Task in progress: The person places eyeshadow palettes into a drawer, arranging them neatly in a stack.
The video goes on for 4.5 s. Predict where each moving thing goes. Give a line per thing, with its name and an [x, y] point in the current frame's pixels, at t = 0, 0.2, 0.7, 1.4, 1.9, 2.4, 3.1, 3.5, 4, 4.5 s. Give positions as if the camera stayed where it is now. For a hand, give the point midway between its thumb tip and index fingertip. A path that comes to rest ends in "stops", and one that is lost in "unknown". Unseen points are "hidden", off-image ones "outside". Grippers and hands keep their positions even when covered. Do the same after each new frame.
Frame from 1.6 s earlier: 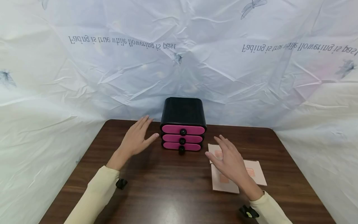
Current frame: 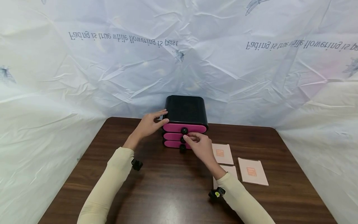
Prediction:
pink drawer with black knob: [185, 128] [185, 128] [185, 128] [184, 132] [184, 136] [184, 139] [184, 143] [185, 145] stops
right hand: [186, 135] [185, 134] [184, 134] [183, 142] [183, 150] [183, 158] [183, 168] [184, 173] [183, 176] [187, 182]

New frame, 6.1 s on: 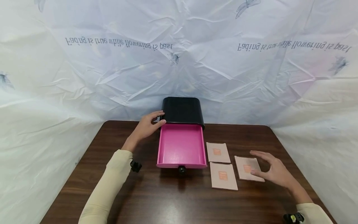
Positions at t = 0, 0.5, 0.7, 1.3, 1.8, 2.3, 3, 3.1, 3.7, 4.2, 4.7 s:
pale pink square eyeshadow palette: [248, 169] [248, 169] [248, 169] [248, 169] [249, 168] [251, 166] [243, 152] [241, 150] [223, 142] [202, 141] [185, 142]
right hand: [253, 163] [258, 166] [258, 168] [255, 170] [256, 171] [258, 169] [252, 154] [249, 152] [231, 145] [209, 144] [192, 144]

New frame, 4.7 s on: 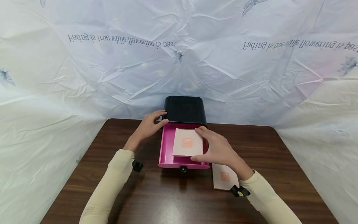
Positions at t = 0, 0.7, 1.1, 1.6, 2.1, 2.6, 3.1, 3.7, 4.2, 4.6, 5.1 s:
pale pink square eyeshadow palette: [187, 142] [178, 149] [177, 149] [176, 150] [176, 151] [179, 152] stops
right hand: [195, 144] [184, 150] [182, 149] [182, 151] [182, 151] [192, 144] [219, 150] [233, 170] [237, 177] [235, 178] [233, 181]

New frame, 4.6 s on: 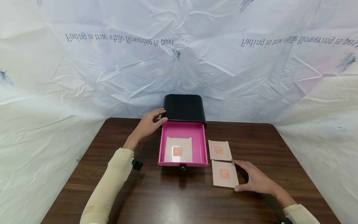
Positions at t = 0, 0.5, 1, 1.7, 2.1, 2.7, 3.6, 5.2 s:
pale pink square eyeshadow palette: [225, 174] [225, 174] [225, 175] [226, 177] [230, 171] [233, 155] [213, 141] [179, 146]
right hand: [235, 175] [233, 178] [233, 178] [234, 179] [239, 173] [243, 159] [222, 143] [187, 147]

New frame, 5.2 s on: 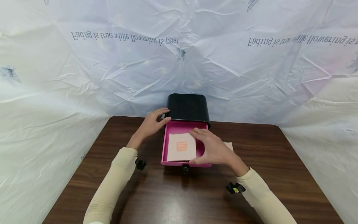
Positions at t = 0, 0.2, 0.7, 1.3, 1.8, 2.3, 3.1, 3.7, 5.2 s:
pale pink square eyeshadow palette: [229, 146] [229, 146] [229, 146] [229, 146] [229, 146] [229, 146] [229, 146] [223, 151] [225, 150]
right hand: [190, 147] [191, 148] [190, 148] [193, 147] [207, 139] [225, 141] [228, 148] [228, 151] [233, 151]

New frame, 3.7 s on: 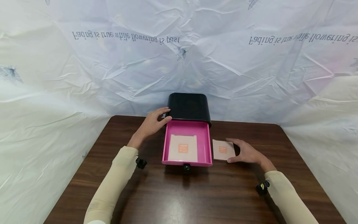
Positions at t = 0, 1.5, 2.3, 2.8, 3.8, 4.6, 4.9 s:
pale pink square eyeshadow palette: [223, 150] [226, 149] [232, 138] [230, 135] [201, 138] [184, 142] [183, 142]
right hand: [229, 150] [234, 150] [240, 141] [237, 138] [209, 142] [192, 145] [190, 146]

